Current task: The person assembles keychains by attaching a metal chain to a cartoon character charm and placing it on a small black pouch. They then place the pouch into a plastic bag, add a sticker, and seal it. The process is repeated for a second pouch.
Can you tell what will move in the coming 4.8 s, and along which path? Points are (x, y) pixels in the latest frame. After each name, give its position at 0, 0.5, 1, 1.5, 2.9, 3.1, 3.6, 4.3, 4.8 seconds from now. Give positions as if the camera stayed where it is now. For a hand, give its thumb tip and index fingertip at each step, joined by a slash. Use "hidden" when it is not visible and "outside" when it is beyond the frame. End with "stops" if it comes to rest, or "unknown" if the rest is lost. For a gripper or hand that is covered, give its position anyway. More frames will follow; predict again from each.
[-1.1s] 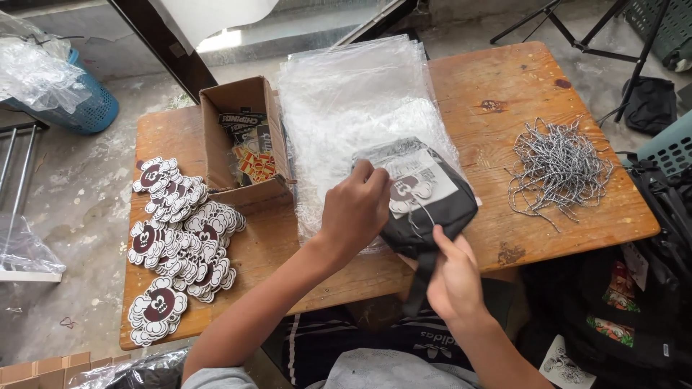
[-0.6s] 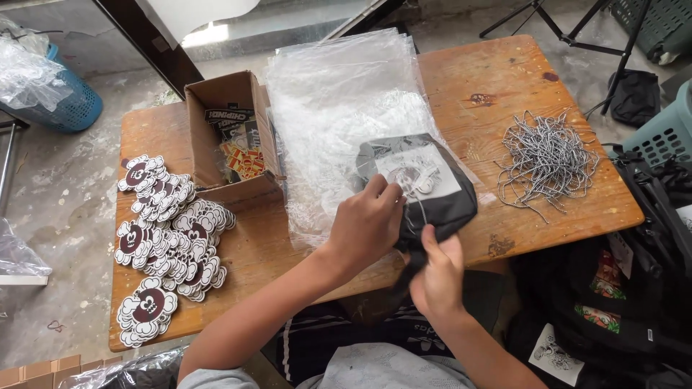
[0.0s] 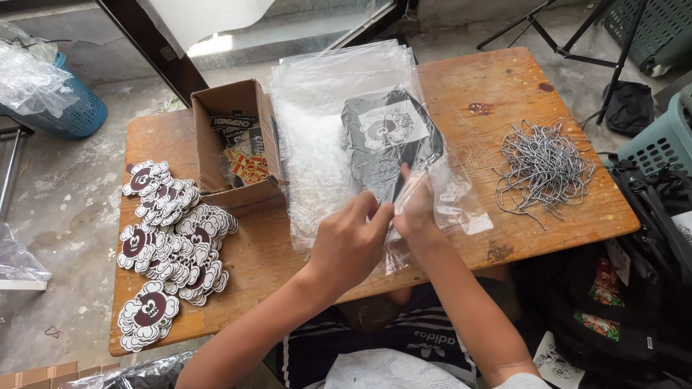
long black sticker with white lettering: hidden hidden hidden hidden hidden hidden (286, 114) (401, 254) (398, 181)
left hand: (378, 217)/(384, 220) (321, 248)/(311, 225) (344, 271)/(316, 240) (373, 200)/(373, 155) (274, 197)/(253, 172) (277, 198)/(256, 171) (346, 212)/(340, 188) (366, 217)/(366, 214) (374, 211)/(380, 211)
right hand: (402, 166)/(399, 171) (397, 188)/(415, 173) (390, 253)/(415, 222) (371, 187)/(377, 145) (216, 117)/(206, 115) (208, 94)/(215, 98) (303, 88)/(302, 88) (428, 284)/(422, 259) (384, 190)/(396, 164)

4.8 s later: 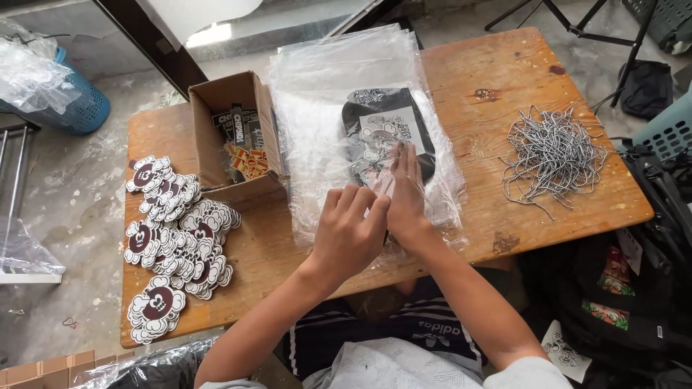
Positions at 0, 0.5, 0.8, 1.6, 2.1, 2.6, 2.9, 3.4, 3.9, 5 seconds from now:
black pouch with white label and cartoon tag: (387, 136) (387, 136) (387, 136) (387, 136) (387, 136) (387, 136) (387, 136) (411, 99) (298, 289) outside
clear plastic bag: (362, 149) (362, 146) (362, 146) (363, 139) (359, 129) (359, 125) (356, 126) (366, 83) (296, 281) outside
long black sticker with white lettering: (400, 174) (399, 123) (399, 123) (399, 123) (399, 123) (399, 123) (399, 123) hidden hidden hidden
left hand: (375, 206)/(382, 207) (373, 235)/(387, 206) (327, 256)/(338, 218) (308, 230)/(328, 217) (318, 188)/(318, 187) (357, 206)/(383, 172) (368, 191)/(382, 164) (334, 153)/(324, 125) (220, 341)/(211, 317) outside
right hand: (387, 182)/(399, 155) (371, 202)/(398, 164) (417, 271)/(433, 232) (451, 202)/(429, 194) (432, 147)/(431, 168) (430, 147)/(427, 166) (423, 148)/(441, 138) (422, 118)/(426, 110) (358, 260)/(337, 245) outside

